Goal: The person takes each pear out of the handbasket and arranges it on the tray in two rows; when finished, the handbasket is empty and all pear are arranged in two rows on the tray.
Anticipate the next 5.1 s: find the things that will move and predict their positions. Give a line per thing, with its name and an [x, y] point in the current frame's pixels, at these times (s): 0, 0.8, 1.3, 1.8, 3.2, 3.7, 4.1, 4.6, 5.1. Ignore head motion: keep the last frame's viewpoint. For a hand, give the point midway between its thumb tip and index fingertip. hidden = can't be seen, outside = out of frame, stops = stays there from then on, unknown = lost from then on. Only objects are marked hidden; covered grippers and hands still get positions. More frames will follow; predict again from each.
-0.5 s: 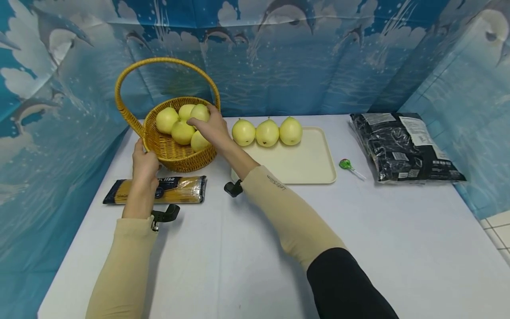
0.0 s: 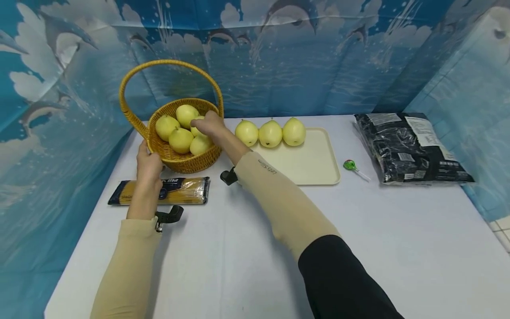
yellow-green pear: [199, 125] [195, 126] [194, 121] [197, 119] [250, 125] [281, 115] [307, 111] [320, 122] [318, 130]
right hand: [207, 119] [204, 126] [203, 121] [205, 116] [260, 122] [290, 113] [316, 107] [331, 117] [327, 127]

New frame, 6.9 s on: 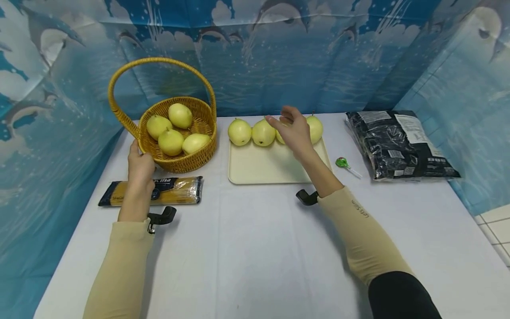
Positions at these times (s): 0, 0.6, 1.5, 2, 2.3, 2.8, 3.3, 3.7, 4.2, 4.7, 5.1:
yellow-green pear: [171, 142] [171, 142] [171, 142] [171, 142] [171, 142] [168, 142] [165, 142] [164, 142] [164, 141] [161, 136] [164, 133]
right hand: [283, 111] [251, 120] [200, 129] [189, 127] [181, 129] [177, 137] [174, 143] [174, 143] [173, 142] [170, 135] [173, 132]

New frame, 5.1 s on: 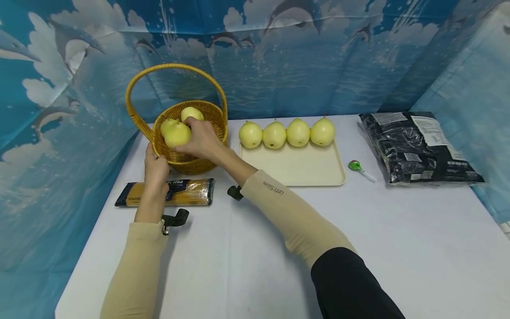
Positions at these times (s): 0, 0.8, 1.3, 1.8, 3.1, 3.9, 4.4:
yellow-green pear: [178, 136] [203, 136] [229, 148] [248, 159] [256, 166] [252, 164] [252, 164]
right hand: [186, 136] [211, 135] [237, 146] [256, 158] [262, 163] [260, 149] [245, 136]

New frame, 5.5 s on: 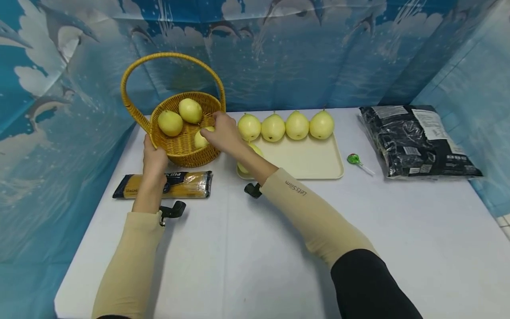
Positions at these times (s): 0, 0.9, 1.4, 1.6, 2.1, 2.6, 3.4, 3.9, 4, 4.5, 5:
yellow-green pear: [204, 138] [198, 141] [194, 140] [193, 138] [192, 129] [198, 128] [233, 126] [260, 133] [263, 134] [278, 145] [277, 159]
right hand: [214, 123] [202, 145] [198, 146] [198, 144] [200, 133] [204, 128] [240, 123] [265, 129] [270, 129] [285, 142] [283, 157]

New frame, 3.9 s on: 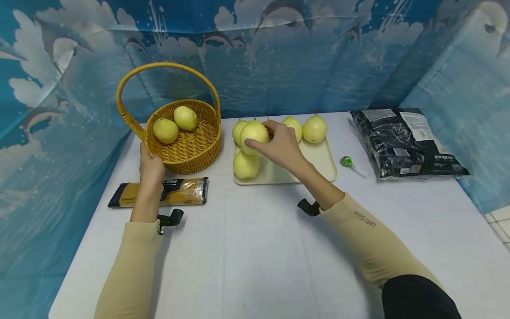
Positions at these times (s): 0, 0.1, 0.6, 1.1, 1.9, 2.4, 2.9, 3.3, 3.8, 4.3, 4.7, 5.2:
yellow-green pear: [254, 137] [257, 138] [273, 149] [272, 162] stops
right hand: [259, 134] [264, 134] [279, 146] [278, 161] [277, 162] [279, 148] [263, 137] [243, 134] [222, 135] [199, 135] [191, 134] [180, 129]

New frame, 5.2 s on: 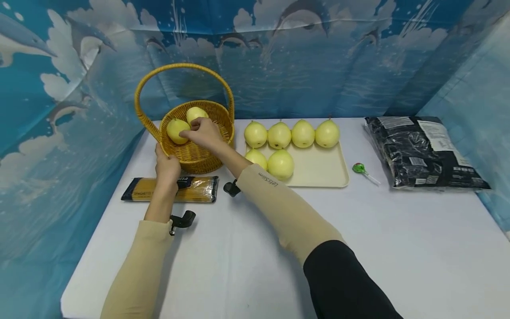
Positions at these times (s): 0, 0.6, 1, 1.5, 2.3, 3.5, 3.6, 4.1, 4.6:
yellow-green pear: [178, 131] [177, 131] [177, 131] [177, 132] [178, 142] [184, 137] [185, 136] [196, 131] [218, 130]
right hand: [194, 128] [191, 125] [188, 127] [189, 132] [187, 140] [193, 136] [194, 135] [205, 130] [227, 129]

